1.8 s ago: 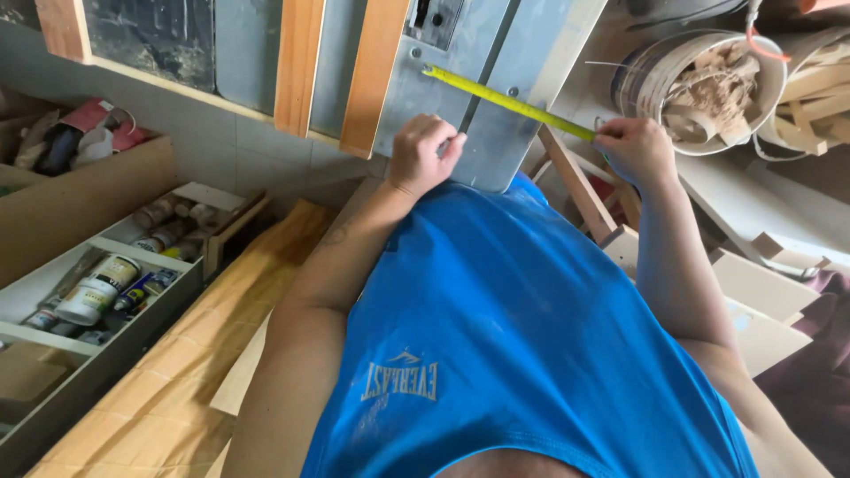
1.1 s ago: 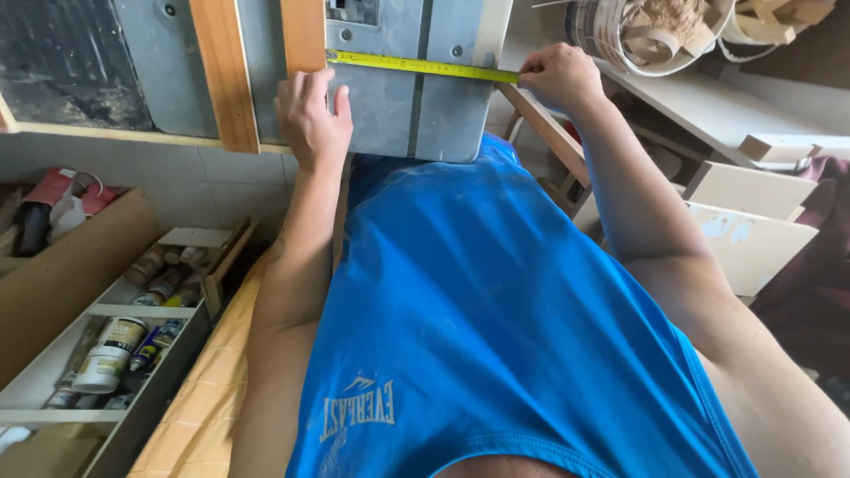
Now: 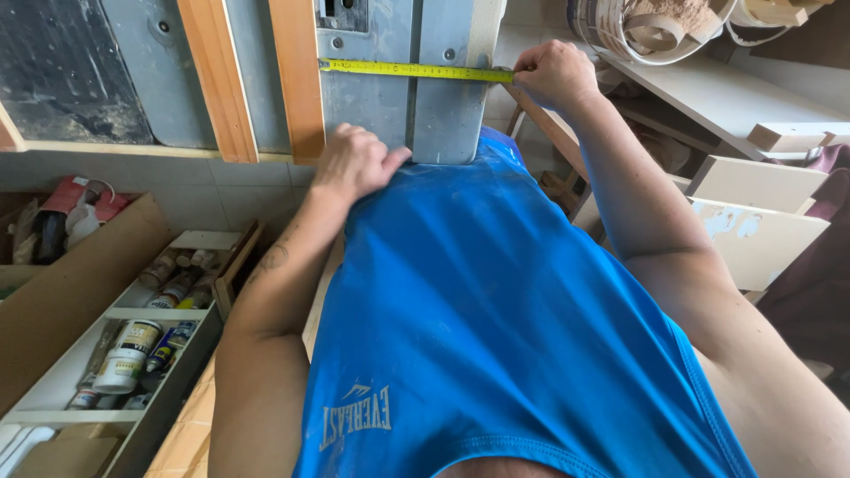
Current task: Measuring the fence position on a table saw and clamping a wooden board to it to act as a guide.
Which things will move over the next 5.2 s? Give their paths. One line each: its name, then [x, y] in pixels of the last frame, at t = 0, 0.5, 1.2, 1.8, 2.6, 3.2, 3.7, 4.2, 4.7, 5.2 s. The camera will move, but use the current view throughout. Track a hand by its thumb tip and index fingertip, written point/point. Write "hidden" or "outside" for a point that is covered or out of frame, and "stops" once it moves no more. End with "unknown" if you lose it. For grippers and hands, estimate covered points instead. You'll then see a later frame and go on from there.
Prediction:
green tape measure with yellow blade: [430, 72] [430, 76] [431, 74] [443, 55] [386, 89] [385, 91] [391, 88] [396, 76] [397, 90] [453, 65]
wooden saw fence frame: [218, 74] [218, 74] [218, 74] [218, 74] [229, 81] [230, 83] [249, 113] [254, 95] [240, 99] [230, 89]
left hand: [398, 140]/[364, 166] [396, 153]/[360, 175] [390, 166]/[363, 182] [350, 192]/[332, 200] [338, 145]/[240, 102] [339, 146]/[263, 117] [184, 174]/[221, 151] [168, 152]/[195, 136] [153, 155]/[193, 133] [167, 147]/[174, 155]
right hand: [522, 78]/[516, 82] [522, 77]/[515, 82] [519, 79]/[519, 78] [495, 87]/[492, 83] [474, 100]/[470, 100] [477, 103]/[474, 105] [477, 102]/[478, 105] [481, 97]/[477, 100] [486, 105]/[481, 107] [534, 83]/[533, 88]

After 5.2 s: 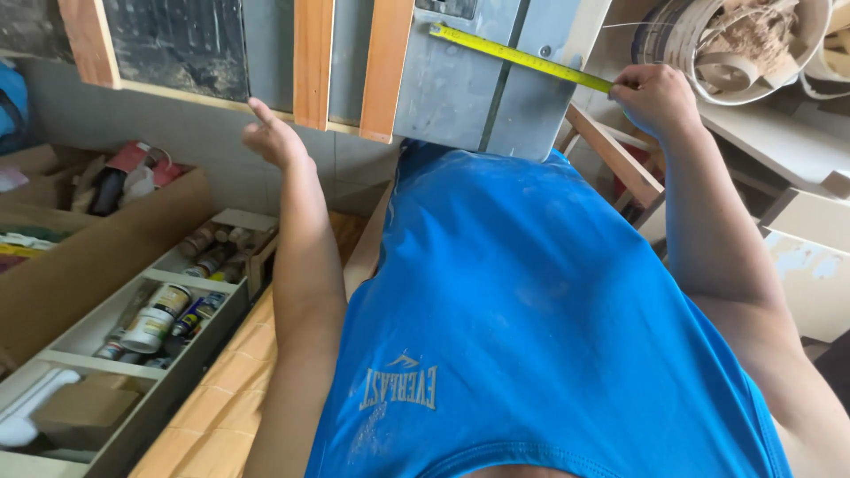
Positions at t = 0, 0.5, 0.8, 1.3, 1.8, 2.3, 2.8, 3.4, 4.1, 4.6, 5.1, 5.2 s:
green tape measure with yellow blade: [534, 62] [507, 57] [505, 57] [509, 59] [517, 66] [521, 68] [542, 68] [534, 74] [521, 74] stops
wooden saw fence frame: [313, 60] [311, 36] [306, 32] [314, 39] [324, 56] [322, 58] [327, 52] [318, 55] stops
left hand: [250, 101]/[250, 113] [369, 103]/[363, 102] [339, 98]/[340, 110] [415, 110]/[373, 110] [421, 113]/[379, 109] [422, 109]/[368, 82] [465, 17]/[458, 32] [445, 46]/[441, 47] [468, 117]/[428, 137] [469, 115]/[429, 143] [466, 130]/[429, 156] [462, 133]/[429, 147]
right hand: [614, 88]/[611, 94] [595, 74]/[586, 76] [592, 72]/[581, 72] [603, 78]/[577, 75] [581, 82]/[574, 94] [580, 83]/[569, 96] [584, 83]/[572, 93] [588, 83]/[579, 97] [586, 85]/[579, 99] stops

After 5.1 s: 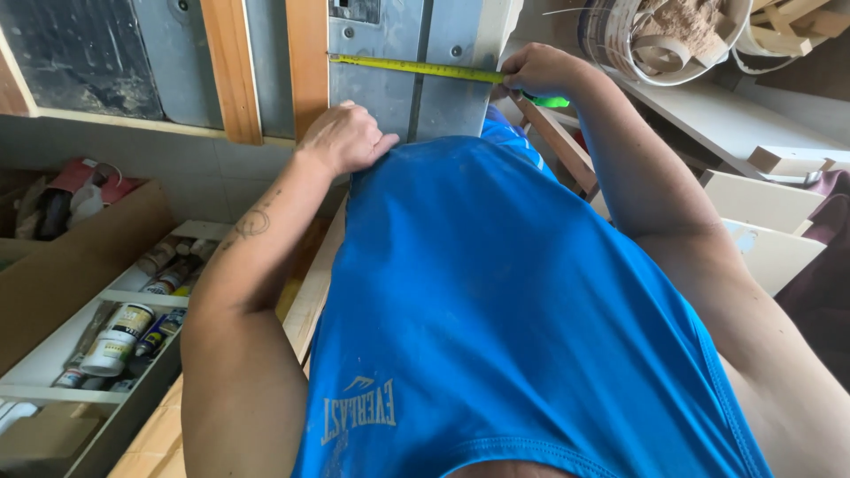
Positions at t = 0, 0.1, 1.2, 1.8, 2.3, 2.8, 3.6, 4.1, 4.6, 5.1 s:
green tape measure with yellow blade: [444, 70] [444, 71] [442, 70] [441, 70] hidden hidden outside outside outside outside
wooden saw fence frame: [231, 66] [234, 67] [230, 64] outside stops
left hand: [394, 130]/[359, 158] [389, 133]/[360, 148] [378, 120]/[363, 145] [390, 125]/[362, 144] [386, 127]/[361, 141] stops

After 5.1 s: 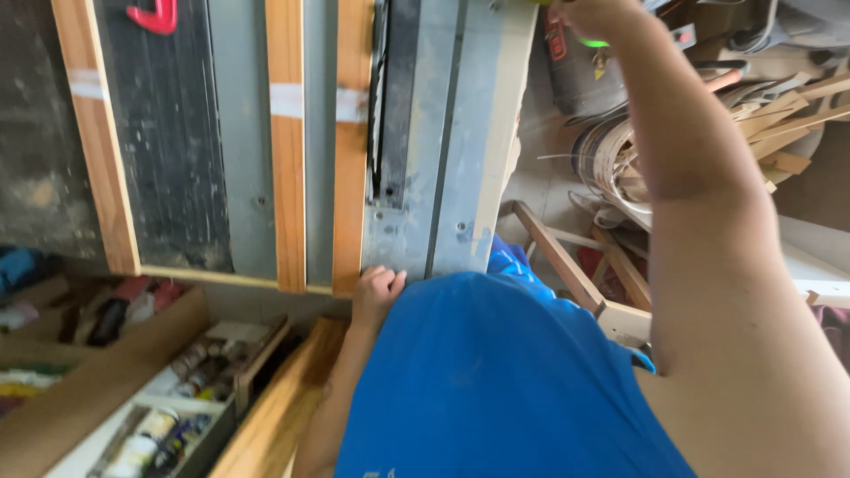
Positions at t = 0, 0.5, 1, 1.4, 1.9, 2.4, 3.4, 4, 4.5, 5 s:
green tape measure with yellow blade: [592, 40] [466, 241] [448, 245] [445, 247] [445, 246] [483, 236] [259, 313] [66, 205] [23, 193] [21, 199]
red C-clamp: [159, 13] hidden hidden hidden hidden hidden hidden hidden hidden [162, 325]
left hand: [402, 273]/[388, 294] [401, 280]/[384, 299] [398, 297]/[382, 316] [402, 301]/[386, 319] [404, 306]/[390, 323] [408, 310]/[399, 327] [244, 360]/[237, 327] [54, 221]/[9, 209] outside [130, 325]/[140, 318]
right hand: [557, 19]/[551, 31] [514, 243]/[515, 247] [495, 255]/[498, 263] [493, 260]/[494, 271] [494, 262]/[497, 272] [474, 254]/[477, 271] [239, 318]/[247, 296] unknown

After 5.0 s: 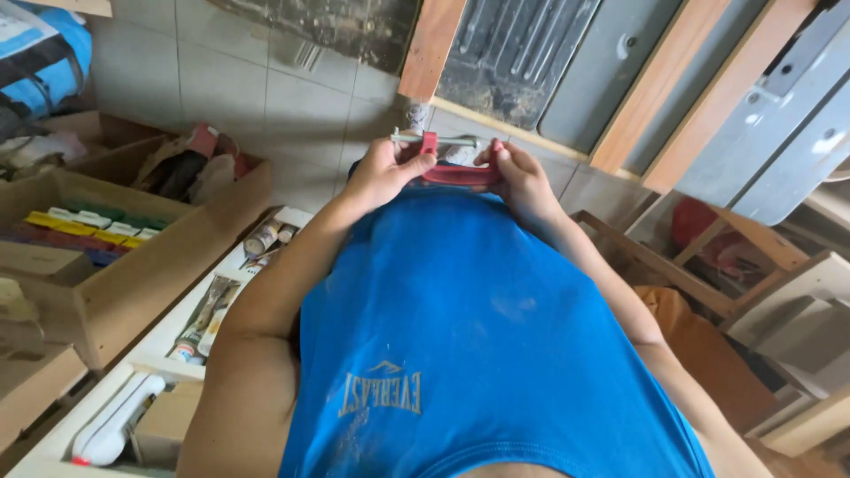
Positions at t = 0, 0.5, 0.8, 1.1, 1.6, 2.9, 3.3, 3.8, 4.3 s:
red C-clamp: [457, 167] [392, 172] [376, 167] [444, 190] [588, 244] [637, 216] [631, 210] stops
left hand: [435, 157]/[432, 152] [379, 198]/[379, 169] [361, 193]/[367, 173] [441, 216]/[440, 202] [565, 257]/[581, 249] [620, 225]/[611, 215] [616, 221]/[609, 212] [605, 240]/[601, 238] [605, 243]/[602, 216]
right hand: [500, 148]/[484, 152] [406, 170]/[406, 169] [376, 166]/[373, 168] [465, 204]/[473, 195] [577, 251]/[586, 235] [656, 207]/[647, 198] [652, 191]/[640, 189] [649, 189]/[637, 186] [645, 188]/[632, 186]

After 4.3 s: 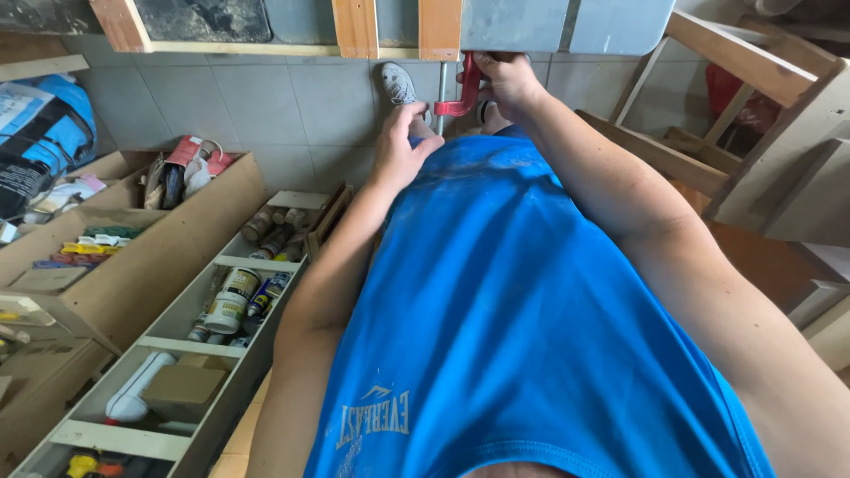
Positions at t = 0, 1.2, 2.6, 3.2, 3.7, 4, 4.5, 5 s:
left hand: [442, 138]/[425, 105] [454, 139]/[441, 140] [448, 126]/[440, 132] [427, 128]/[430, 137] [452, 136]/[447, 134] [451, 133]/[434, 145] [451, 134]/[446, 119] [448, 135]/[431, 128]

